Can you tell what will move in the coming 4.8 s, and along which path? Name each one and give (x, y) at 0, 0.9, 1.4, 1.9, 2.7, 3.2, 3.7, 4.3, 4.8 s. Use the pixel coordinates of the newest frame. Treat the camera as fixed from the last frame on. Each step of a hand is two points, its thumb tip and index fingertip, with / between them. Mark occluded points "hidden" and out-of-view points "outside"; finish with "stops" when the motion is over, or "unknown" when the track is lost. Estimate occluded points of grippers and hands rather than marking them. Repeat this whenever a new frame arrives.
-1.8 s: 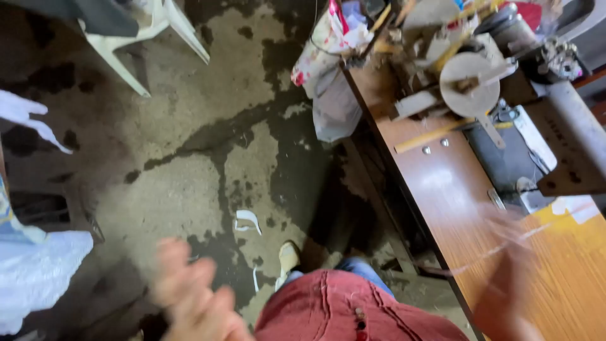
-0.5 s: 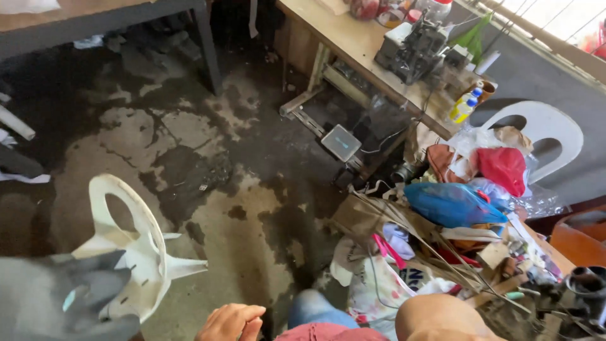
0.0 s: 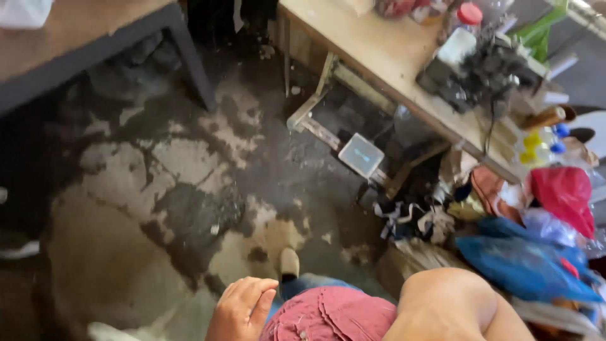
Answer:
left hand: (271, 294)/(275, 288) outside outside outside outside outside outside outside outside

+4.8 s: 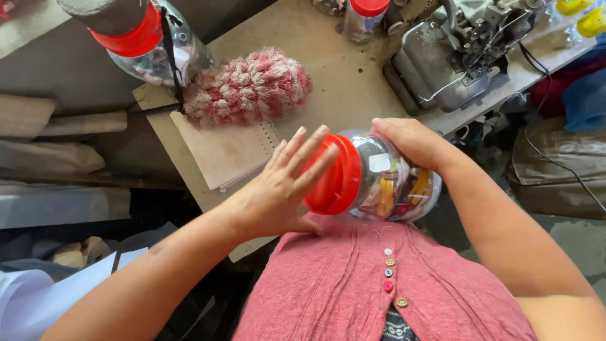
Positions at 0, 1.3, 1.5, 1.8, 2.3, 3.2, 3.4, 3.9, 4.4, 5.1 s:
clear plastic jar of zippers: (386, 178) (369, 149) (356, 146) (364, 140) (394, 132) (383, 144) (385, 141) (385, 143) (387, 145) (374, 137)
red jar lid: (331, 174) (263, 171) stops
blue zipper: hidden (349, 161) (343, 142) (360, 139) hidden hidden hidden hidden hidden hidden
left hand: (318, 235)/(336, 149) (327, 156)/(318, 127) (324, 153)/(330, 125) (342, 140)/(347, 117) (398, 109)/(395, 95) (358, 145)/(364, 118) (362, 143)/(367, 115) (366, 150)/(372, 118) (369, 155)/(376, 122) (351, 136)/(348, 110)
right hand: (373, 122)/(365, 127) (396, 97)/(365, 111) (382, 108)/(370, 106) (388, 133)/(381, 129) (369, 153)/(370, 150) (383, 188)/(384, 173) (385, 177)/(384, 165) (368, 167)/(373, 146) (355, 177)/(360, 168) (436, 136)/(426, 127)

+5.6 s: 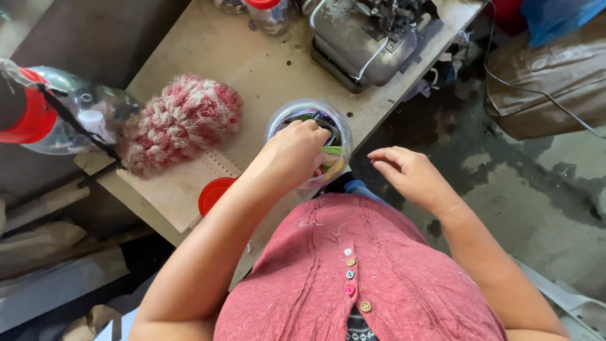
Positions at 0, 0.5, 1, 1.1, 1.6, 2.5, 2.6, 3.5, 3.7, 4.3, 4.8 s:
clear plastic jar of zippers: (309, 142) (309, 142) (309, 142) (309, 142) (296, 153) (301, 144) (301, 144) (302, 152) (304, 155) (321, 157) (336, 147)
light green zipper: (331, 151) (324, 142) (302, 157) (297, 160) (304, 145) (286, 157) (286, 157) (295, 169) (299, 152) hidden hidden
left hand: (329, 158)/(325, 139) (310, 149)/(320, 138) (282, 167)/(278, 152) (277, 171)/(273, 155) (267, 171)/(265, 127) (278, 226)/(277, 226) (276, 227)/(276, 225) (275, 207)/(272, 195) (275, 206)/(274, 198) (305, 214)/(300, 211) (327, 201)/(329, 203)
right hand: (376, 162)/(369, 156) (373, 169)/(364, 164) (366, 159)/(355, 155) (366, 157)/(355, 153) (327, 145)/(319, 139) (303, 155)/(290, 152) (298, 148)/(288, 148) (283, 168)/(273, 153) (288, 184)/(291, 189) (280, 176)/(300, 164) (329, 157)/(336, 156)

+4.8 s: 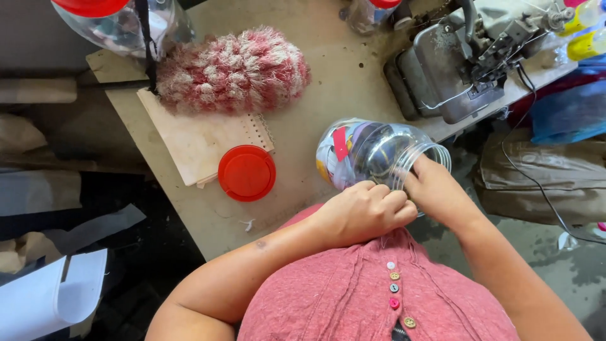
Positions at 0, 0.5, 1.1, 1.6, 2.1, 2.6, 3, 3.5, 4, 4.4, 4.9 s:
clear plastic jar of zippers: (379, 159) (380, 163) (385, 166) (391, 164) (379, 162) (396, 162) (402, 160) (403, 156) (400, 158) (399, 155) (395, 152)
yellow zipper: hidden hidden hidden hidden hidden hidden hidden hidden (338, 167) (343, 169) (360, 168)
light green zipper: hidden hidden hidden (364, 196) (370, 194) (376, 192) (381, 190) (382, 189) (373, 190) (378, 188) (375, 177)
purple zipper: hidden hidden hidden (408, 160) (419, 166) hidden hidden hidden hidden hidden hidden
left hand: (400, 206)/(400, 209) (394, 214)/(393, 217) (418, 226)/(416, 231) (415, 224)/(415, 226) (402, 216)/(395, 213) (424, 227)/(421, 231) (436, 223)/(436, 228) (434, 220)/(437, 227) (433, 213)/(440, 220) (434, 207)/(439, 213) (420, 199)/(427, 203)
right hand: (395, 166)/(396, 168) (388, 195)/(371, 182) (361, 164)/(359, 155) (394, 179)/(403, 186) (416, 177)/(409, 179) (390, 174)/(385, 176) (362, 153)/(370, 156) (387, 166)/(370, 164) (354, 172)/(341, 159) (352, 169)/(347, 166) (376, 167)/(376, 165)

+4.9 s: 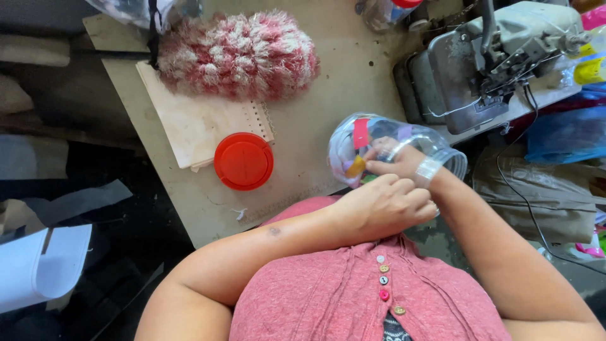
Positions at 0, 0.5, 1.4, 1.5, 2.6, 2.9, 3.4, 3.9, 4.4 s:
clear plastic jar of zippers: (393, 153) (374, 153) (397, 149) (397, 149) (379, 147) (371, 143) (348, 142) stops
red jar lid: (243, 161) (243, 161) (243, 161) (243, 161) (243, 161) (243, 161) (251, 157) (280, 129) (392, 145)
yellow zipper: (356, 167) (421, 131) (450, 194) (441, 191) (500, 197) (483, 206) (460, 192) (437, 180) (418, 163)
light green zipper: (370, 177) (387, 150) stops
left hand: (414, 204)/(420, 209) (362, 194)/(354, 180) (455, 218)/(467, 215) (433, 223)/(443, 221) (384, 195)/(390, 183) (378, 199)/(378, 188) (278, 181)/(270, 131) (313, 162)/(297, 89) (419, 190)/(449, 130)
right hand: (372, 167)/(372, 165) (480, 135)/(472, 129) (494, 153)/(429, 152) (475, 160)/(437, 142) (517, 188)/(507, 181) (491, 195)/(481, 193) (460, 191)/(458, 178) (436, 184)/(429, 172) (419, 166)/(415, 150)

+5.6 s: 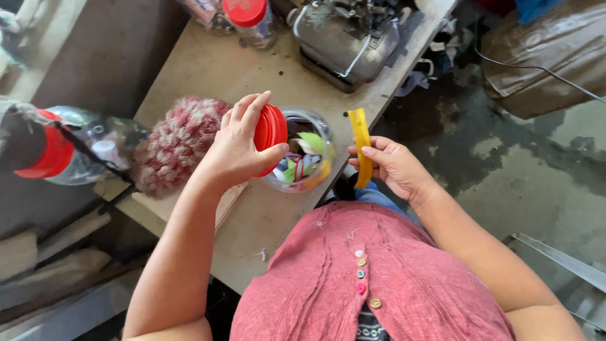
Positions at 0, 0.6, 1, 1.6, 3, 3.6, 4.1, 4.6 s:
clear plastic jar of zippers: (301, 152) (301, 152) (301, 152) (301, 152) (304, 149) (306, 131) stops
red jar lid: (265, 139) (201, 140) (176, 153) (234, 116) (230, 217) (247, 210) hidden hidden
yellow zipper: (363, 149) (372, 155) (363, 148) (367, 144) (354, 155) (316, 105) (517, 155) outside
left hand: (284, 157)/(272, 97) (228, 140)/(191, 85) (194, 155)/(168, 107) (255, 132)/(215, 74) (260, 204)/(234, 192) (247, 203)/(223, 192) unknown
right hand: (362, 149)/(356, 142) (360, 133)/(355, 131) (352, 124)/(345, 127) (360, 123)/(359, 123) (286, 163)/(292, 157) (318, 138)/(311, 128) (515, 179)/(496, 177) outside/(591, 179)

